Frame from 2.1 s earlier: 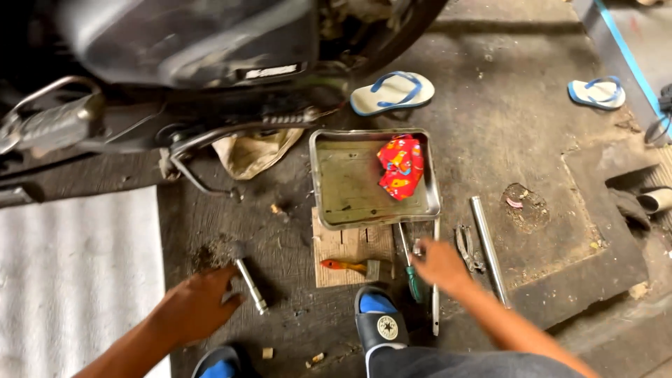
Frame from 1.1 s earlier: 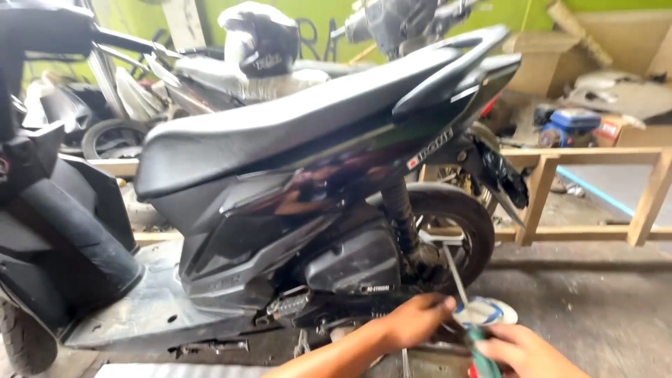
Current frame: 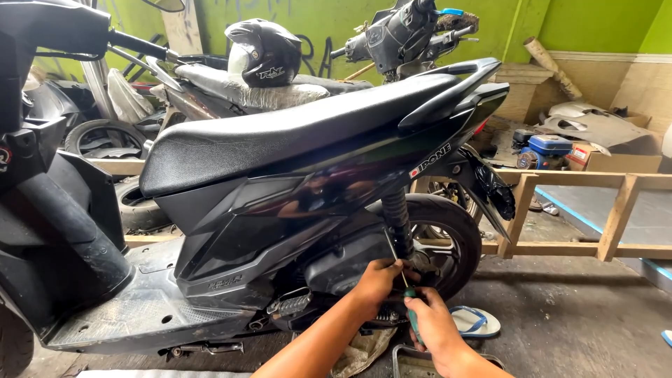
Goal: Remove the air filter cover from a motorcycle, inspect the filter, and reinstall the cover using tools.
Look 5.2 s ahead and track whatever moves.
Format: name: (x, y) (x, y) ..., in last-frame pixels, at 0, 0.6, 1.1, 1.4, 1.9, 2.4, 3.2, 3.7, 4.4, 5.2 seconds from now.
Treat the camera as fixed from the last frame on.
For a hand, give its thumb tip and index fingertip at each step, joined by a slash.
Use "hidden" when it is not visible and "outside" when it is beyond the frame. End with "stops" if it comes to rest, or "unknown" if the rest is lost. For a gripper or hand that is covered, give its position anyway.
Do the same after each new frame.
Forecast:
green-handled screwdriver: (407, 288) (409, 293) (409, 289) (407, 289) (404, 289) (406, 287) (408, 288) (406, 287) (397, 291) (355, 303)
left hand: (398, 261)/(411, 270) (405, 289)/(416, 278) (408, 288)/(416, 284) (409, 281)/(409, 285) (403, 286)/(411, 284) (403, 286)/(407, 282) (403, 284)/(408, 282) (409, 280)/(396, 276) (394, 289)/(401, 287) (354, 298)/(358, 295)
right hand: (412, 299)/(408, 293) (426, 305)/(427, 298) (416, 306)/(410, 308) (409, 309)/(410, 316) (418, 304)/(408, 311) (425, 295)/(407, 313) (415, 303)/(410, 305) (406, 313)/(419, 303) (399, 309)/(394, 316) (355, 324)/(355, 333)

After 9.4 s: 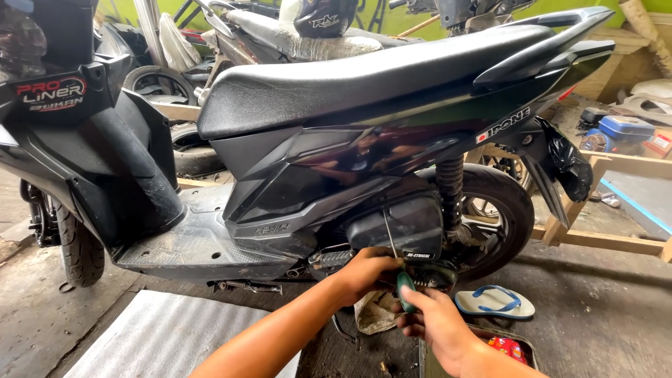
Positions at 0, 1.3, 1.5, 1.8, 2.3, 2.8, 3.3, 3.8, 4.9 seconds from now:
left hand: (397, 262)/(405, 263) (392, 261)/(398, 258) (393, 260)/(397, 255) (396, 259)/(392, 258) (395, 265)/(403, 266) (387, 261)/(401, 259) (396, 263)/(395, 270) (388, 258)/(395, 263) (389, 257)/(399, 261)
right hand: (406, 291)/(398, 296) (398, 301)/(391, 308) (399, 297)/(390, 304) (395, 300)/(396, 307) (394, 296)/(391, 306) (398, 292)/(386, 308) (391, 295)/(384, 309) (390, 290)/(384, 296) (386, 302)/(401, 281)

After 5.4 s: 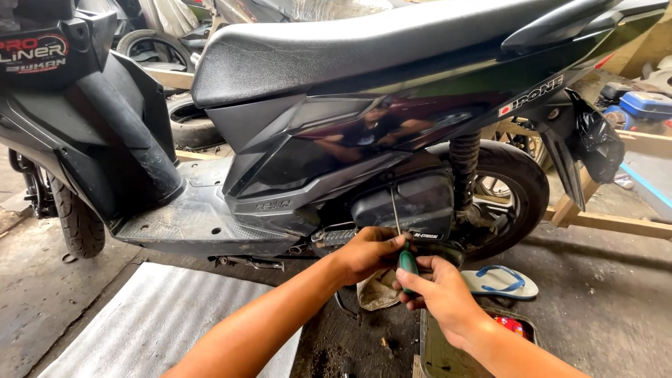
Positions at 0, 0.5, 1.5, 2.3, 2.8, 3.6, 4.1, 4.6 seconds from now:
green-handled screwdriver: (403, 244) (403, 256) (352, 269) (352, 267) (349, 263) (344, 266) stops
left hand: (403, 238)/(411, 244) (405, 248)/(404, 258) (347, 251)/(356, 260) (349, 250)/(356, 260) (350, 256)/(362, 251) (357, 262)/(350, 259) stops
right hand: (403, 274)/(404, 267) (407, 275)/(399, 278) (350, 293)/(353, 291) (351, 294)/(354, 291) (360, 280)/(347, 286) (345, 291)/(346, 298) (341, 300)/(345, 297) (339, 298)/(343, 293)

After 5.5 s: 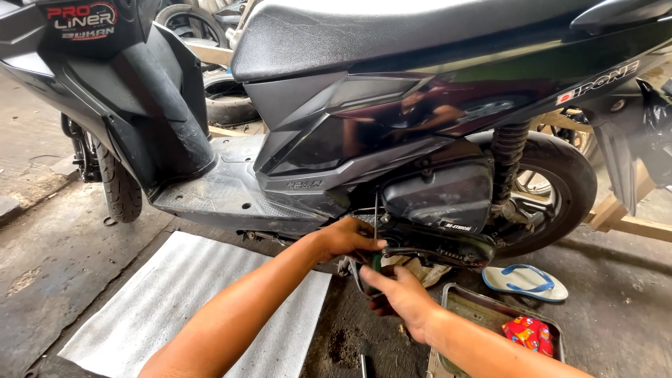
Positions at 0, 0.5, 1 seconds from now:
left hand: (383, 245)/(377, 246) (376, 242)/(388, 238) (384, 240)/(386, 245)

